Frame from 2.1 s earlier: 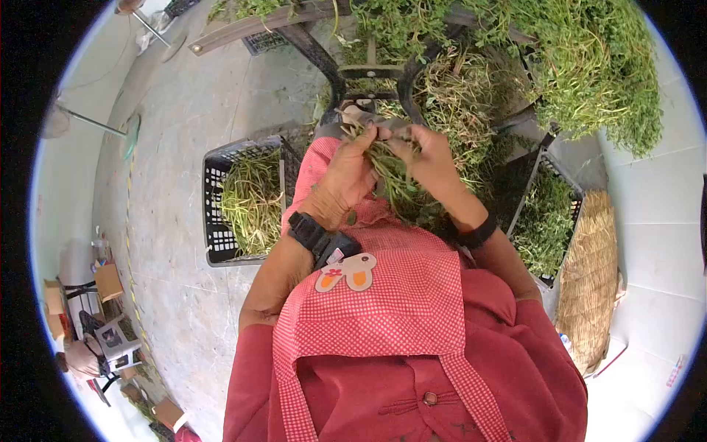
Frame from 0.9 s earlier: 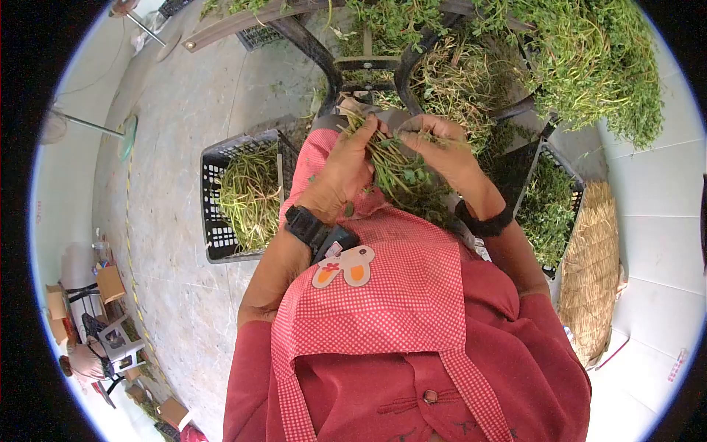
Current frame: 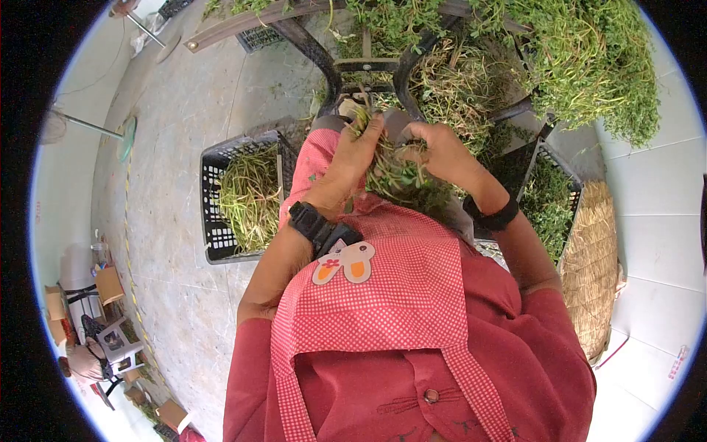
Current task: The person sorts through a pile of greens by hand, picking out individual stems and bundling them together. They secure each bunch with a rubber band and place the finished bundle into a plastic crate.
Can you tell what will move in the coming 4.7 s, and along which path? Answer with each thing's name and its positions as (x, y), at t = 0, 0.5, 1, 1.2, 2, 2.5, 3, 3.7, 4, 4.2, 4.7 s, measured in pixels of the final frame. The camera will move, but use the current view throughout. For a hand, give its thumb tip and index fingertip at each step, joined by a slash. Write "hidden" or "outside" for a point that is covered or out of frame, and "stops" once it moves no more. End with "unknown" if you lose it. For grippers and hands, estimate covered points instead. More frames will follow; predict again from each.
bunch of leafy green stems: (384, 161) (376, 162) (379, 158) (382, 163) (376, 163) (384, 160) (373, 163) (373, 162) (368, 166) (374, 164) (375, 162)
left hand: (379, 117)/(384, 128) (358, 108)/(363, 123) (374, 107)/(379, 118) (378, 113)/(385, 123) (361, 114)/(366, 128) (366, 115)/(373, 126) (363, 114)/(368, 124) (362, 110)/(370, 123) (352, 108)/(360, 123) (347, 106)/(363, 120) (358, 106)/(375, 123)
right hand: (402, 156)/(404, 138) (425, 131)/(416, 127) (394, 153)/(395, 140) (402, 141)/(404, 128) (440, 161)/(428, 154) (546, 156)/(555, 146) (399, 172)/(386, 141) (390, 176)/(389, 171) (397, 190)/(387, 187) (421, 167)/(408, 170) (395, 150)/(396, 152)

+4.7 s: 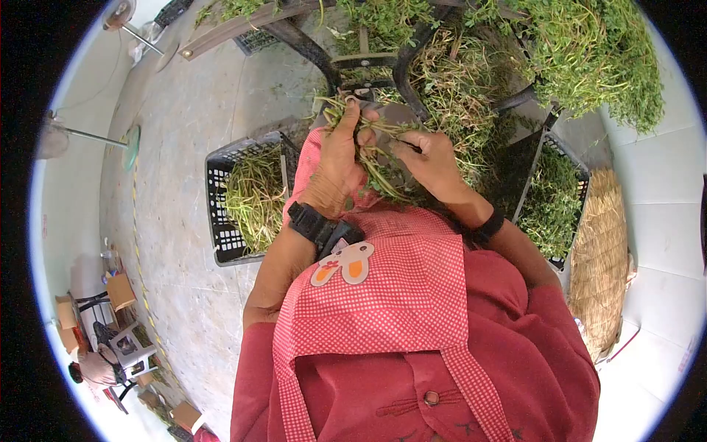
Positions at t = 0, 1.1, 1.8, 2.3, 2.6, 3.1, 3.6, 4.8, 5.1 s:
bunch of leafy green stems: (373, 158) (377, 161) (381, 163) (385, 161) (390, 160) (392, 163) (397, 168) (391, 160) (406, 166)
left hand: (353, 103)/(371, 119) (372, 112)/(376, 119) (354, 106)/(374, 116) (357, 107)/(372, 117) (358, 106)/(378, 114) (370, 114)/(384, 126) (351, 107)/(366, 113) (363, 109)/(378, 115) (385, 120)/(396, 132)
right hand: (393, 146)/(395, 147) (420, 127)/(420, 130) (407, 151)/(404, 146) (451, 114)/(445, 120) (435, 135)/(424, 137) (428, 137)/(430, 139) (432, 147)/(419, 149) (450, 142)/(445, 139) (441, 142)/(446, 138)

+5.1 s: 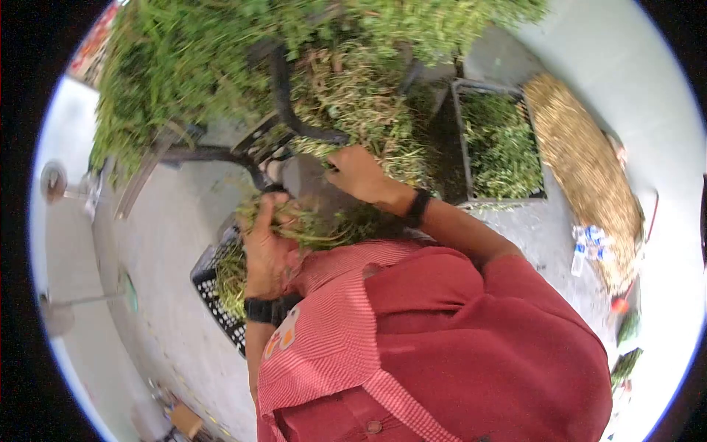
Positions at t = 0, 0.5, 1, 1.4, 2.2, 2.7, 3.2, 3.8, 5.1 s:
bunch of leafy green stems: (304, 223) (294, 221) (279, 235) (277, 237) (286, 240) (280, 234) (285, 233) (279, 235) (280, 236)
left hand: (263, 199)/(280, 201) (254, 194)/(267, 188) (256, 204)/(264, 189) (245, 204)/(254, 200) (257, 203)/(258, 205) (276, 202)/(276, 198) (267, 199)/(270, 212) (278, 203)/(279, 196) (249, 202)/(259, 198)
right hand: (334, 175)/(338, 166) (470, 98)/(490, 77) (280, 211)/(284, 209) (300, 178)/(313, 190) (308, 196)/(320, 199) (283, 187)/(287, 192) (289, 163)/(274, 170) (279, 182)/(269, 186) (273, 204)/(270, 197)

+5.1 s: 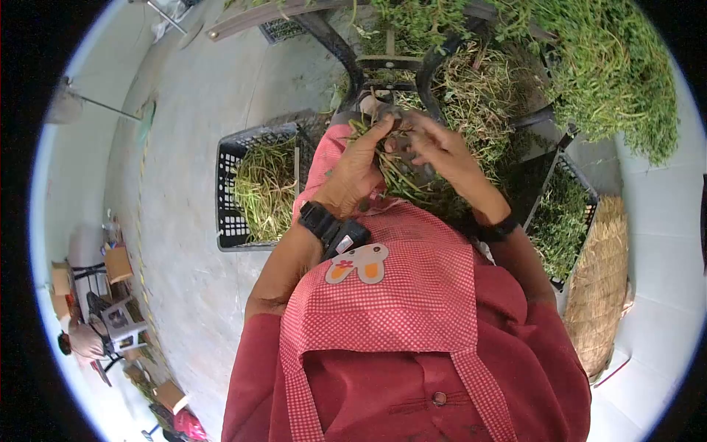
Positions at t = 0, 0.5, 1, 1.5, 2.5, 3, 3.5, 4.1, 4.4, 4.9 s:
bunch of leafy green stems: (391, 168) (405, 170) (394, 145) (400, 145) (397, 164) (396, 148) (402, 145) (408, 150) (416, 144) (417, 153)
left hand: (389, 117)/(398, 121) (397, 129)/(403, 121) (376, 106)/(388, 110) (385, 112)/(396, 118) (391, 108)/(395, 127) (368, 110)/(375, 125) (383, 107)/(389, 124) (383, 114)/(400, 130) (396, 113)/(413, 128) (398, 123)/(403, 140)
right hand: (413, 137)/(405, 128) (456, 116)/(444, 118) (412, 166)/(416, 137) (410, 170)/(414, 145) (413, 166)/(421, 154) (498, 147)/(482, 149) (416, 157)/(407, 167) (431, 160)/(422, 161) (420, 154)/(412, 144) (430, 229)/(416, 226)

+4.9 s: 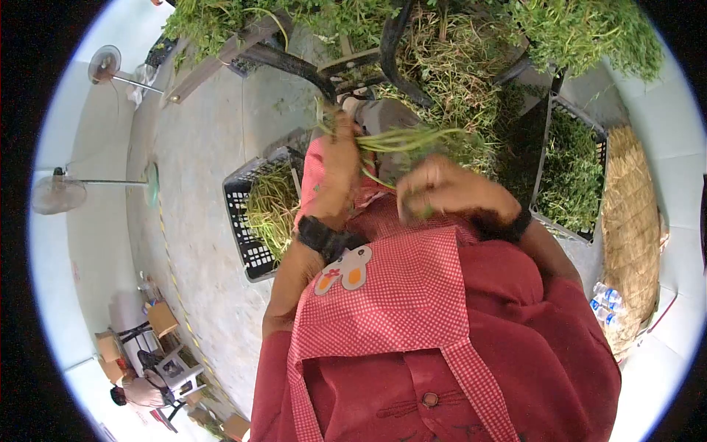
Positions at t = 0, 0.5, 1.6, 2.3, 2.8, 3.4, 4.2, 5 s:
bunch of leafy green stems: (384, 141) (376, 125) (372, 148) (366, 146) (363, 140) (362, 139) (361, 142) (361, 125)
left hand: (356, 119)/(368, 133) (337, 117)/(365, 118) (323, 115)/(338, 128) (344, 109)/(354, 119) (346, 106)/(356, 105) (346, 105)/(360, 101) (339, 100)/(357, 101) (310, 115)/(328, 112)
right hand: (406, 214)/(393, 214) (394, 169)/(384, 167) (526, 110)/(520, 100) (405, 140)/(391, 132) (405, 133)/(400, 128) (404, 157)/(397, 146) (398, 138)/(393, 135) (412, 141)/(402, 140)

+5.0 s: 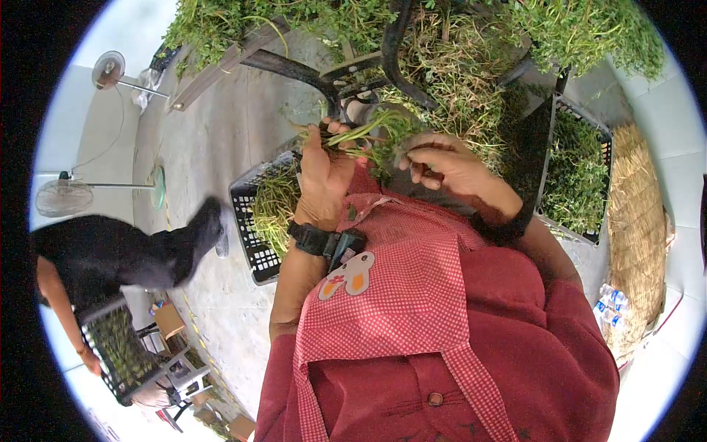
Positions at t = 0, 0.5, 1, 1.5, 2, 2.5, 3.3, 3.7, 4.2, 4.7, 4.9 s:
bunch of leafy green stems: (362, 135) (364, 139) (367, 139) (364, 122) (373, 130) (375, 125) (368, 127) (384, 149) (376, 158) (367, 159) (372, 162)
left hand: (311, 126)/(329, 123) (322, 123)/(340, 119) (304, 126)/(316, 127) (308, 124)/(311, 124) (315, 119)/(330, 119) (320, 118)/(323, 121) (309, 125)/(315, 127) (332, 121)/(343, 125) (309, 117)/(326, 120) (334, 105)/(372, 101) (354, 116)/(378, 119)
right hand: (412, 152)/(402, 151) (384, 159)/(385, 147) (457, 123)/(447, 118) (395, 151)/(402, 149) (399, 160)/(386, 156) (406, 153)/(400, 158) (396, 161)/(384, 172) (395, 152)/(395, 132) (437, 180)/(428, 187) (373, 131)/(371, 129) (380, 133)/(388, 119)

